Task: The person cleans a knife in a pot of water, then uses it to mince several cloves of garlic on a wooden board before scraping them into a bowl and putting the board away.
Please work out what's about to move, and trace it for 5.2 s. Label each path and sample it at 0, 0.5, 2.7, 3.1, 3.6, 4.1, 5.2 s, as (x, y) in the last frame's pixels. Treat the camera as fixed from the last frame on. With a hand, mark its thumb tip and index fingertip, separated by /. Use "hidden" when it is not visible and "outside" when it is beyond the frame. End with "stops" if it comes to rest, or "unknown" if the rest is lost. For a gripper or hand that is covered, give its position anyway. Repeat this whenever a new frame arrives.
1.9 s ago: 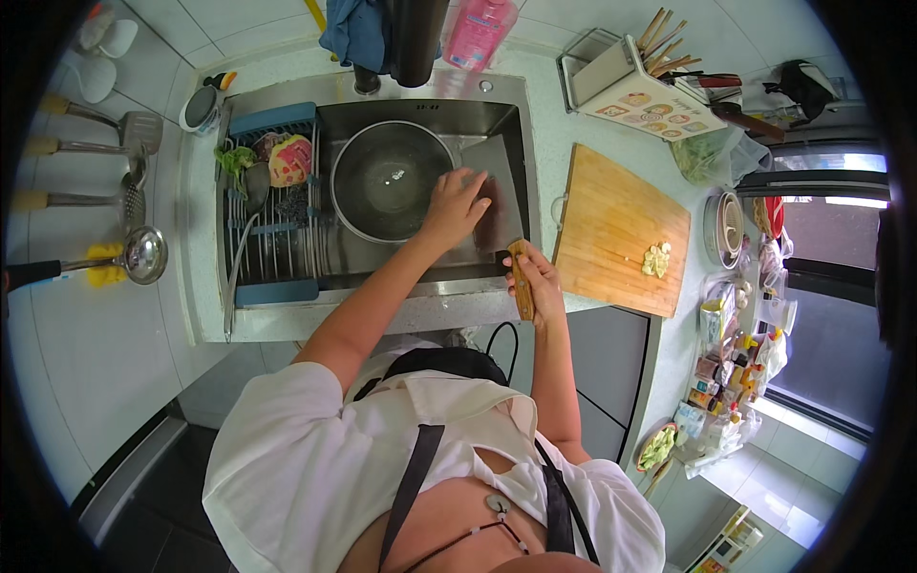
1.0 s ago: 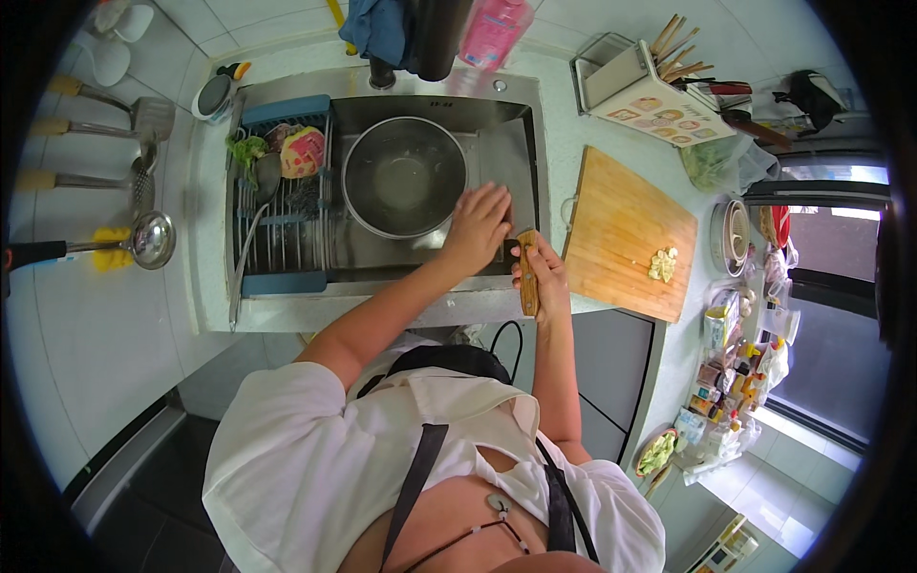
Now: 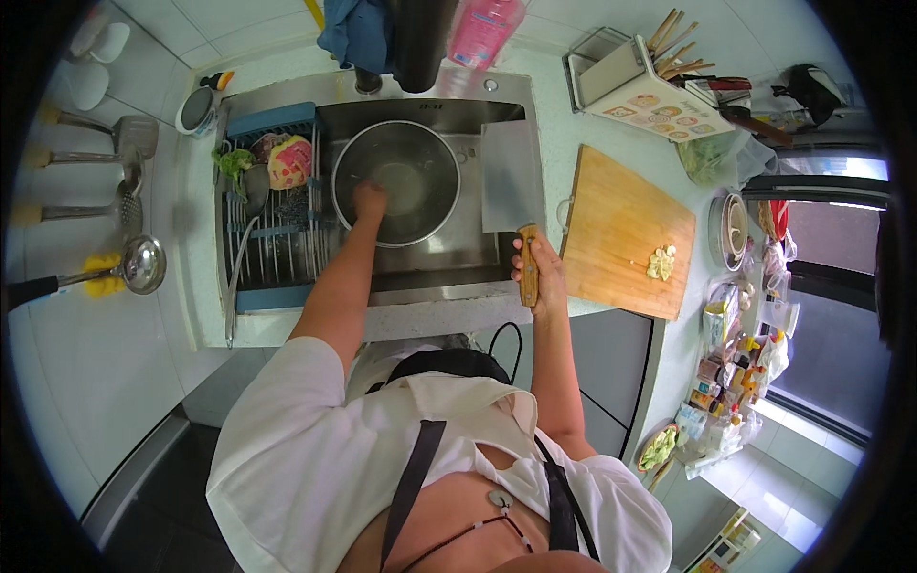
cleaver with wooden handle: (516, 201) (500, 183) (502, 209) (490, 208) (489, 212) (480, 196) (511, 211)
left hand: (383, 184)/(376, 182) (482, 222)/(514, 209) (382, 181)/(387, 182) (460, 183)/(488, 188) (380, 184)/(385, 187) (486, 235)/(503, 214) (381, 187)/(375, 182)
right hand: (536, 242)/(529, 227) (525, 228)/(515, 216) (518, 270)/(527, 243) (507, 267)/(513, 242) (507, 272)/(514, 248) (501, 267)/(506, 240) (529, 273)/(536, 248)

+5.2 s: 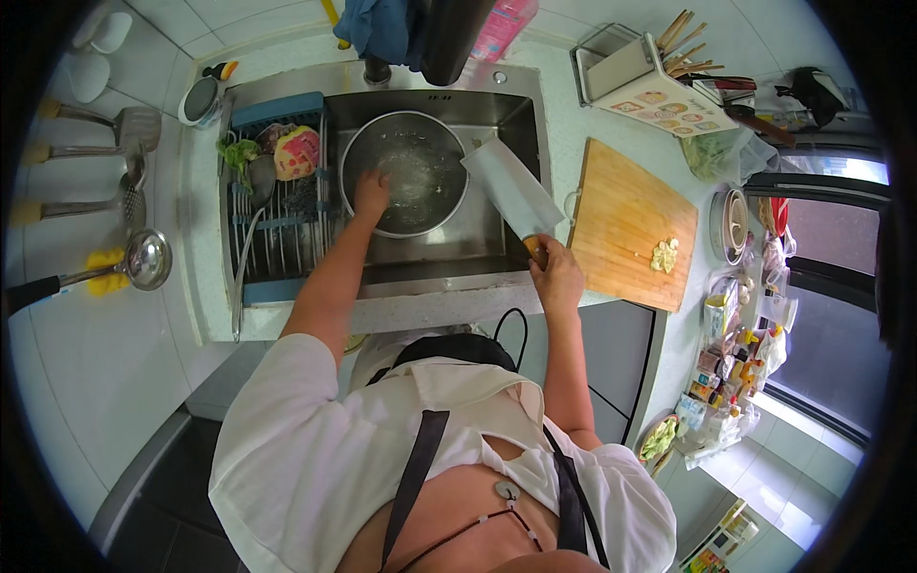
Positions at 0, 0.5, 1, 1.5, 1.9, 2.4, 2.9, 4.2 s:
cleaver with wooden handle: (519, 202) (485, 197) (505, 210) (513, 205) (558, 205) (615, 233) (684, 261) (675, 273)
left hand: (385, 178)/(379, 172) (501, 184)/(510, 188) (394, 165)/(392, 155) (384, 182)/(376, 157) (404, 187)/(396, 173) (511, 210)/(524, 186) (614, 252)/(620, 232) (637, 260)/(639, 256)
right hand: (537, 264)/(544, 238) (510, 263)/(517, 237) (529, 272)/(538, 246) (520, 262)/(528, 261) (552, 267)/(560, 261) (600, 282)/(603, 279) (674, 294)/(676, 286) (669, 305)/(670, 298)

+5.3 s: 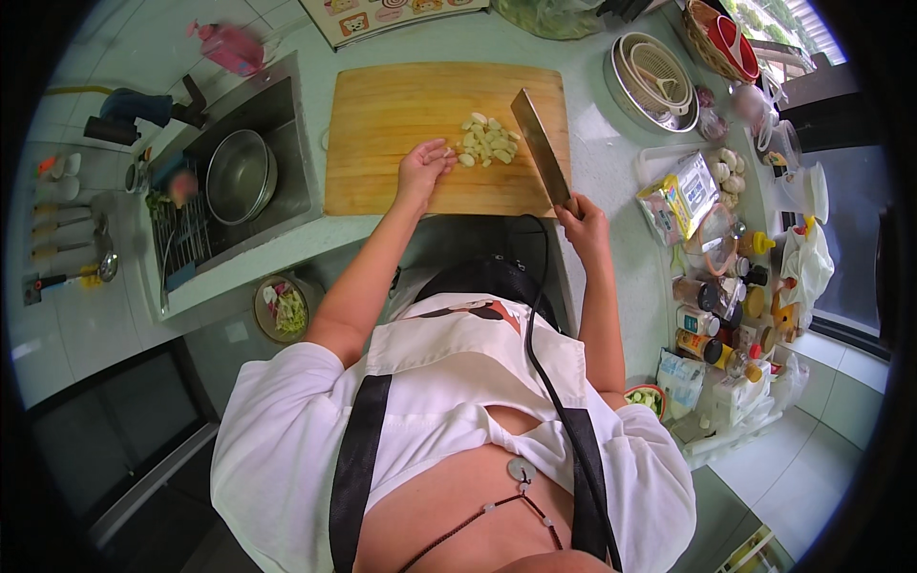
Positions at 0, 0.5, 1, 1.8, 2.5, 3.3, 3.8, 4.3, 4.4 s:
cleaver with wooden handle: (546, 158) (551, 157) (553, 155) (540, 135) (537, 137) (552, 144) (561, 166) (512, 166) (496, 174)
pile of peeled garlic cloves: (487, 140) (487, 140) (487, 140) (487, 140) (487, 140) (496, 141) (530, 151) stops
left hand: (444, 157)/(444, 141) (445, 149)/(451, 146) (455, 154)/(457, 153) (456, 145)/(458, 141) (441, 143)/(440, 140) (496, 163)/(479, 110) (536, 173)/(533, 132) (414, 142)/(416, 130) (410, 143)/(413, 134)
right hand: (558, 208)/(564, 196) (561, 208)/(566, 198) (563, 204)/(572, 186) (537, 179)/(538, 168) (513, 170)/(517, 164) (569, 205)/(583, 178) (575, 219)/(576, 207) (548, 220)/(539, 211) (535, 219)/(529, 220)

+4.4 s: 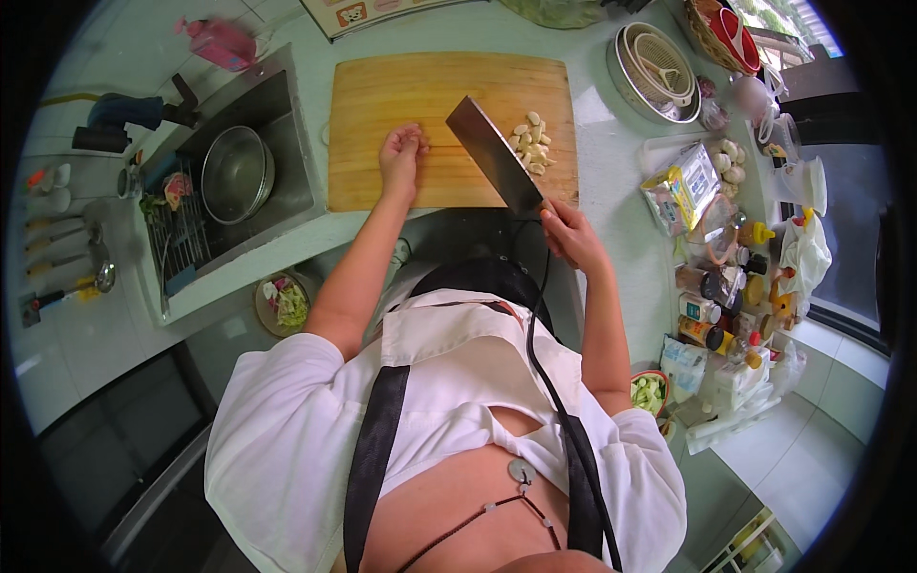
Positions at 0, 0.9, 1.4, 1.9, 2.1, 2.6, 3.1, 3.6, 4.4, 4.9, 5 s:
cleaver with wooden handle: (503, 166) (562, 156) (575, 163) (577, 161) (579, 165) (568, 175) (569, 173) (565, 170) (563, 158) (547, 145) (551, 143)
left hand: (413, 135)/(416, 126) (509, 160)/(496, 124) (539, 179)/(543, 133) (539, 174)/(542, 152) (540, 172)/(542, 155) (528, 175)/(531, 146) (532, 162)/(533, 141) (535, 162)/(535, 147) (530, 167)/(533, 152) stops
right hand: (543, 212)/(536, 212) (573, 209)/(583, 198) (585, 218)/(591, 205) (586, 203)/(588, 198) (589, 207)/(591, 199) (578, 217)/(583, 208) (580, 217)/(584, 207) (580, 212)/(583, 202) (578, 198)/(582, 192) (562, 193)/(569, 192) (561, 186)/(571, 184)

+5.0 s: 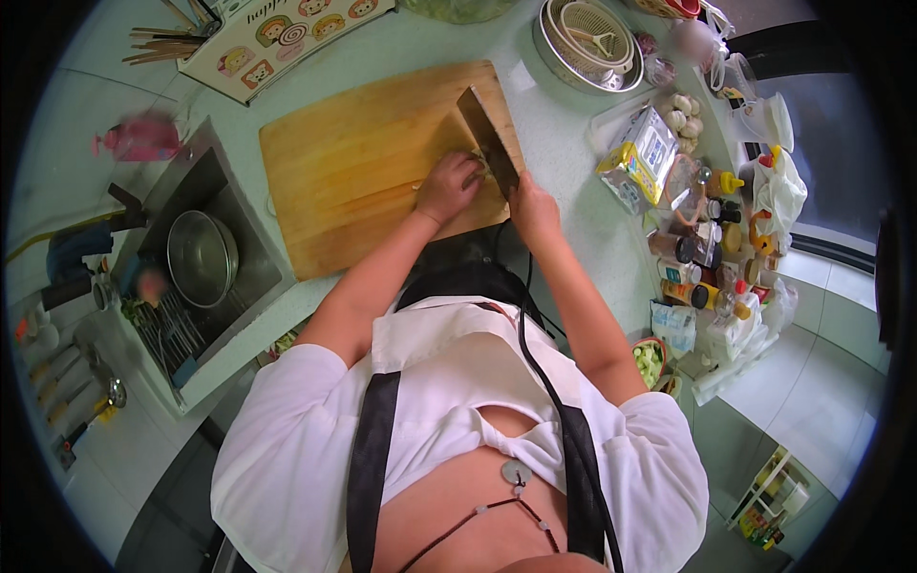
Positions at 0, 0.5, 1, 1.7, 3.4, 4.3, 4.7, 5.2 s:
cleaver with wooden handle: (493, 150) (489, 155) (481, 144) (472, 143) (517, 148) (511, 151) stops
left hand: (480, 178)/(478, 168) (476, 175)/(472, 165) (477, 175)/(472, 167) (476, 175)/(472, 166) (492, 173)/(488, 144) (487, 171)/(490, 155) stops
right hand: (513, 191)/(523, 185) (519, 192)/(526, 189) (511, 179)/(517, 174) (501, 176)/(511, 169) (531, 182)/(539, 179) (528, 187)/(536, 183) stops

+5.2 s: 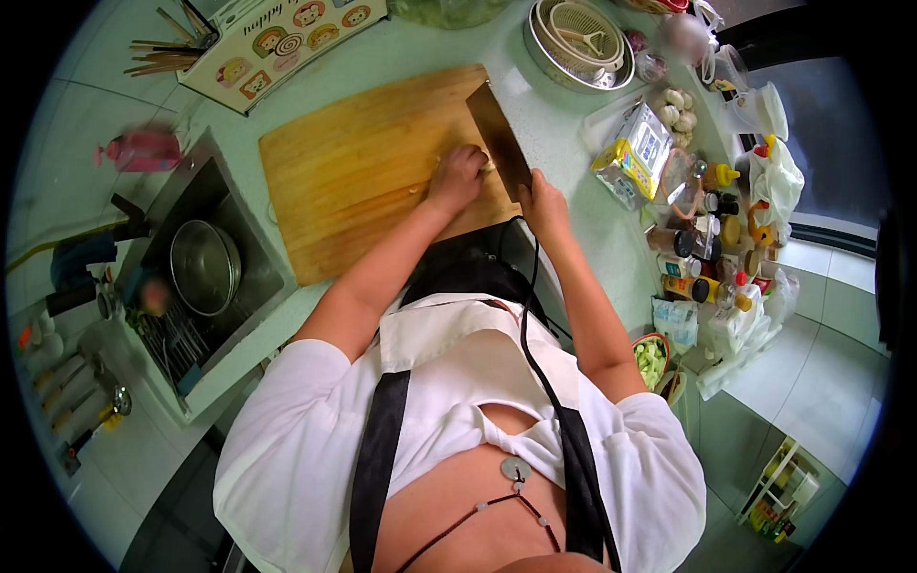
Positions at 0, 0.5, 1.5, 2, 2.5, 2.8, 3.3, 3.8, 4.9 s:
cleaver with wooden handle: (503, 150) (493, 139) (493, 148) (497, 137) (483, 149) (479, 146) stops
pile of peeled garlic cloves: (484, 166) (484, 165) (482, 168) (469, 177) stops
left hand: (479, 172)/(483, 161) (480, 174)/(483, 164) (482, 173)/(481, 165) (459, 164)/(458, 152) (458, 169)/(456, 158) (460, 170)/(458, 159) (459, 174)/(459, 163) (457, 175)/(457, 159) (473, 198)/(456, 167)
right hand: (522, 187)/(529, 184) (511, 181)/(520, 177) (512, 182)/(522, 177) (514, 175)/(523, 170) (506, 184)/(517, 177) stops

